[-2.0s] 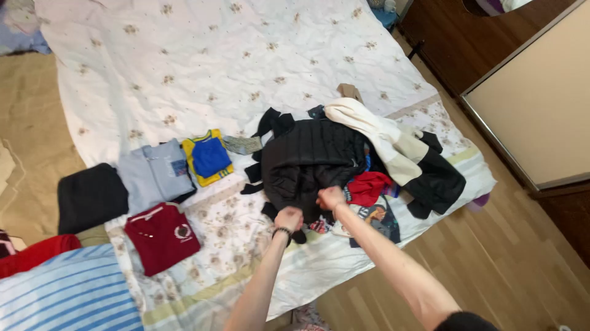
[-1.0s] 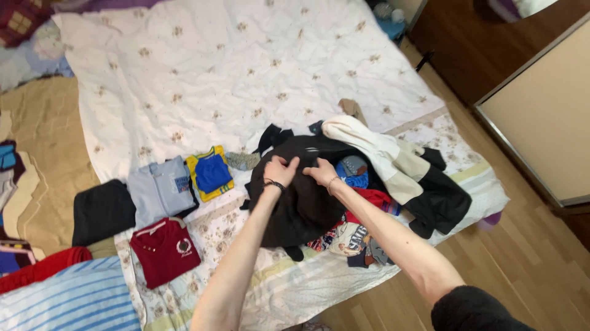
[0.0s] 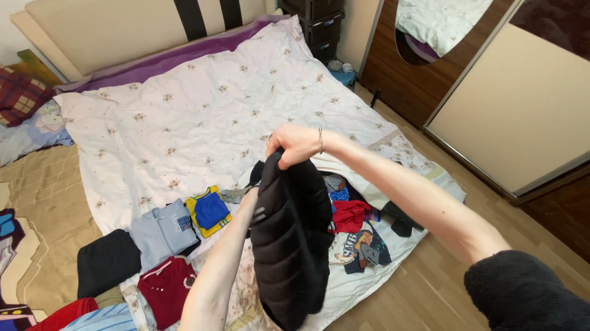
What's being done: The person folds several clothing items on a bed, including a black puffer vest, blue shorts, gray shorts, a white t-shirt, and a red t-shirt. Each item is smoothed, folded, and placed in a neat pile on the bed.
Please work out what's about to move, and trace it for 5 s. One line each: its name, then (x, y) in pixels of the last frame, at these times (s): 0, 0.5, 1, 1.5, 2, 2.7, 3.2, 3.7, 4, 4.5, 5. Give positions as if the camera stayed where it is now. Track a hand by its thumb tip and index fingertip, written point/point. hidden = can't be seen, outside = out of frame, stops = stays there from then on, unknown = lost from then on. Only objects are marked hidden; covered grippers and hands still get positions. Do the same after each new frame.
black puffer vest: (290, 239) (289, 212) (293, 118) (304, 194) (303, 195) (304, 195) (306, 193) stops
left hand: (256, 205)/(253, 210) (258, 183)/(248, 181) (263, 142)/(269, 141) (291, 249)/(292, 249) (303, 219)/(308, 236) (302, 241)/(296, 239) (302, 226)/(295, 236) (302, 229)/(292, 241) (304, 231)/(293, 241) (307, 230)/(294, 243) (309, 234)/(294, 249)
right hand: (281, 167)/(266, 165) (321, 130)/(309, 134) (328, 109)/(325, 107) (353, 226)/(344, 218) (314, 216)/(320, 213) (308, 231)/(316, 234) (320, 222)/(318, 228) (308, 222)/(310, 220) (310, 228)/(305, 218) (312, 227)/(313, 225) (316, 226)/(322, 228)

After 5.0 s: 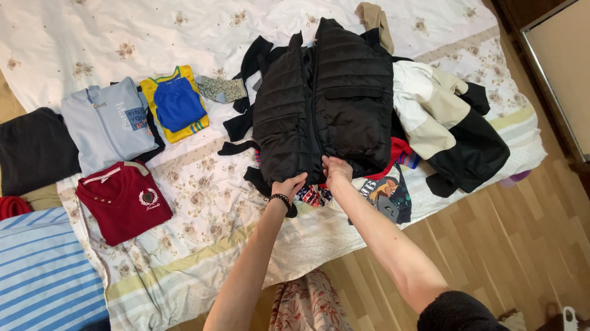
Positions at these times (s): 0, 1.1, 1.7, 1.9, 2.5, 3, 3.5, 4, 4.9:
black puffer vest: (323, 106) (321, 108) (317, 106) (316, 107) (318, 107) (322, 100) (319, 76) (306, 108) (304, 105)
left hand: (310, 173)/(285, 181) (325, 169)/(317, 173) (314, 168)/(307, 174) (316, 169)/(311, 174) (319, 166)/(312, 175) (327, 98)/(320, 107) (326, 68)/(316, 77) (324, 161)/(317, 166) (311, 165)/(310, 173)
right hand: (321, 156)/(329, 158) (323, 175)/(327, 180) (315, 175)/(320, 180) (317, 177)/(320, 182) (315, 173)/(317, 174) (332, 102)/(334, 104) (331, 79)/(332, 75) (326, 168)/(329, 168) (327, 163)/(330, 164)

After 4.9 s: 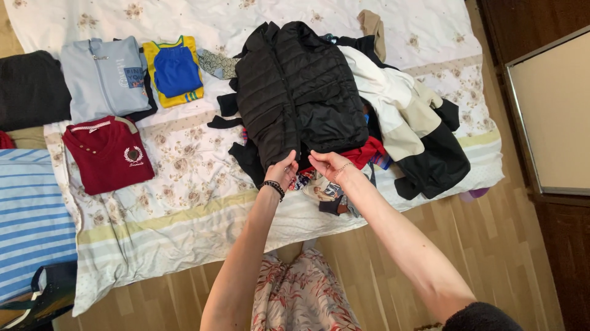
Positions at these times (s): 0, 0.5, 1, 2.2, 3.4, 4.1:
left hand: (296, 151)/(294, 159) (299, 136)/(295, 146) (303, 135)/(296, 139) (302, 145)/(296, 151) (301, 154)/(294, 160) (301, 155)/(294, 161)
right hand: (310, 152)/(313, 153) (309, 144)/(309, 145) (307, 140)/(307, 143) (304, 142)/(309, 144) (303, 150)/(307, 151) (298, 145)/(302, 144)

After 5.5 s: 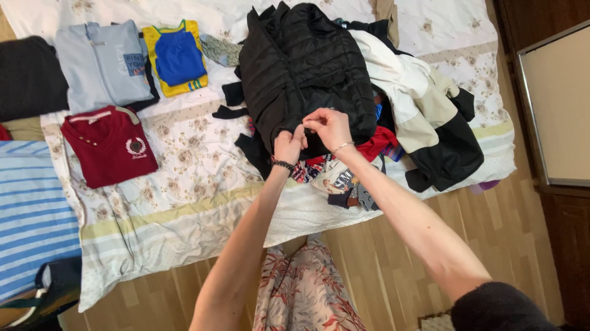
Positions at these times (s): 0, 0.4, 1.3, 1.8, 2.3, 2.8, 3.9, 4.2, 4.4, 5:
black puffer vest: (306, 78) (307, 77) (310, 83) (311, 91) (317, 104) (322, 108) (340, 90) (334, 67) (350, 34) outside
left hand: (301, 125)/(307, 145) (306, 125)/(307, 137) (324, 129)/(301, 129) (321, 140)/(318, 140) (342, 121)/(314, 101) (331, 100)/(328, 101) outside outside outside unknown
right hand: (303, 125)/(304, 118) (307, 122)/(305, 118) (305, 105)/(307, 100) (310, 83)/(313, 82) (326, 55)/(325, 54) (336, 45)/(338, 44) outside outside outside unknown

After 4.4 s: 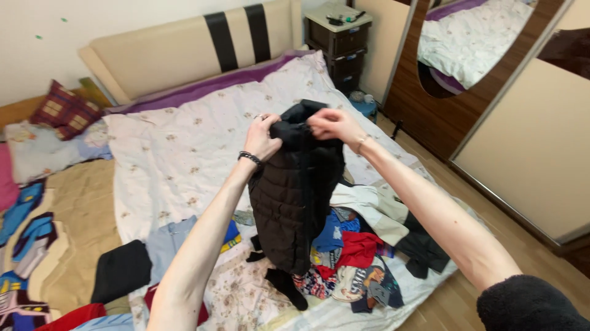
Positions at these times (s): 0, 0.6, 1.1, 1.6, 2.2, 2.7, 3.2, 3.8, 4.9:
black puffer vest: (295, 188) (276, 182) (284, 164) (286, 149) (261, 140) (282, 169) (273, 168) (267, 158) (279, 99)
left hand: (275, 139)/(282, 123) (241, 117)/(253, 93) (211, 144)/(195, 166) (218, 135)/(209, 132) (190, 119)/(190, 113) (242, 151)/(250, 116) (299, 141)/(270, 113) (243, 109)/(247, 93) (241, 123)/(237, 102)
right hand: (309, 121)/(309, 121) (309, 95)/(297, 104) (247, 97)/(248, 96) (292, 73)/(302, 69) (293, 102)/(292, 67) (283, 105)/(298, 100) (258, 111)/(271, 112) (266, 120)/(268, 94) (294, 23)/(300, 23)

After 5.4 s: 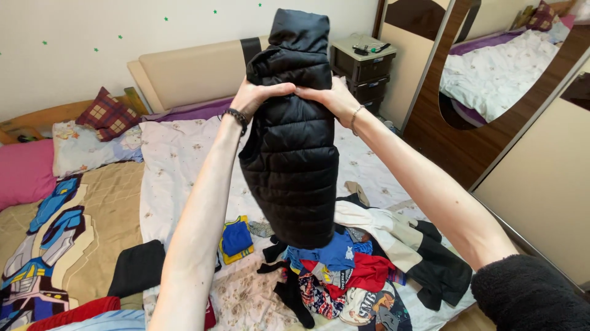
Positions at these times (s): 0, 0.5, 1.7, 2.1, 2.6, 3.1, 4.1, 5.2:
black puffer vest: (291, 136) (299, 128) (288, 176) (282, 118) (267, 159) (277, 164) (275, 173) (291, 162)
left hand: (300, 91)/(282, 64) (293, 91)/(284, 76) (238, 105)/(233, 119) (243, 155)/(270, 189) (241, 148)/(265, 157) (241, 161)/(244, 159) (256, 146)/(262, 145) (261, 163)/(262, 155)
right hand: (288, 89)/(298, 82) (303, 92)/(308, 80) (301, 115)/(300, 125) (294, 104)/(291, 105) (292, 152)/(287, 153) (282, 149)/(285, 141) (281, 177)/(287, 174) (300, 121)/(300, 125)

